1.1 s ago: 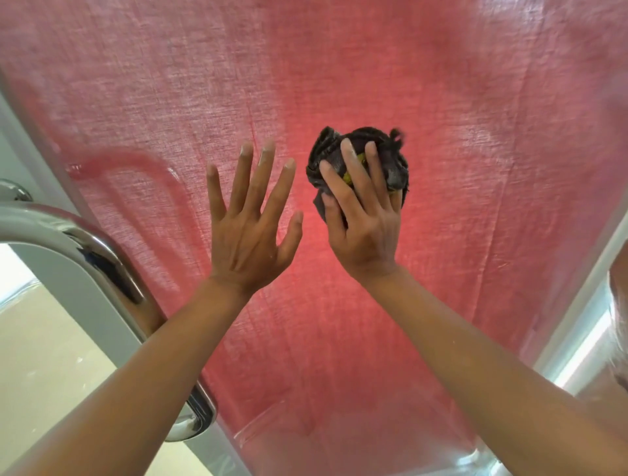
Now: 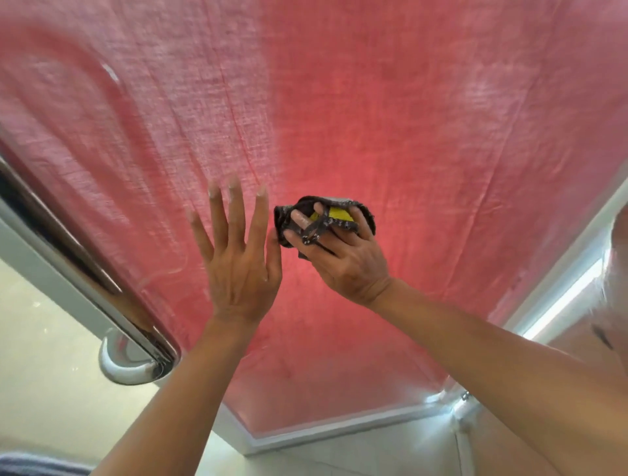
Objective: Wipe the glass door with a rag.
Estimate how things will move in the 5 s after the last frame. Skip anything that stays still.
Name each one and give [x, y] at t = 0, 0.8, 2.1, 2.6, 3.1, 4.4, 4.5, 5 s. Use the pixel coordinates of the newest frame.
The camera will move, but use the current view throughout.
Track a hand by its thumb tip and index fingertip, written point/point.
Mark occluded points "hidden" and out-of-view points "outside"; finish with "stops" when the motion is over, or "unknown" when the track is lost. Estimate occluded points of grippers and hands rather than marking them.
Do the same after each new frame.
dark gray and yellow rag: [324, 224] [321, 271] [357, 246] [434, 236] [498, 180] [561, 35] outside outside
left hand: [269, 224]/[253, 188] [249, 303]/[240, 280] [260, 294]/[255, 271] [306, 256]/[309, 229] [350, 209]/[363, 174] [439, 50]/outside [436, 39]/outside outside
right hand: [310, 236]/[293, 222] [303, 287]/[290, 275] [336, 256]/[334, 235] [408, 237]/[422, 214] [469, 178]/[488, 150] [520, 58]/[517, 16] outside outside

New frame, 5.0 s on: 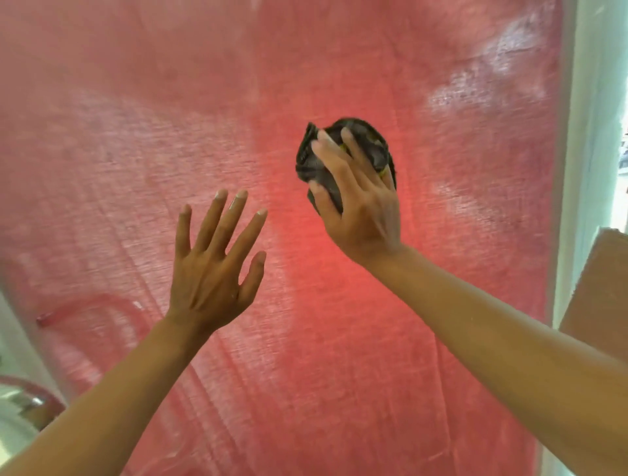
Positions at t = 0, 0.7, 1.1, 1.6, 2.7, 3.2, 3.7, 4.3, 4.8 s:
dark gray and yellow rag: [346, 162] [280, 236] [266, 173] [269, 254] outside outside outside outside outside
left hand: [257, 244]/[254, 203] [206, 252]/[195, 212] [202, 248]/[194, 207] [188, 286]/[181, 246] outside outside outside outside outside
right hand: [320, 174]/[318, 143] [255, 256]/[246, 232] [242, 187]/[235, 161] [256, 262]/[244, 238] outside outside outside outside outside

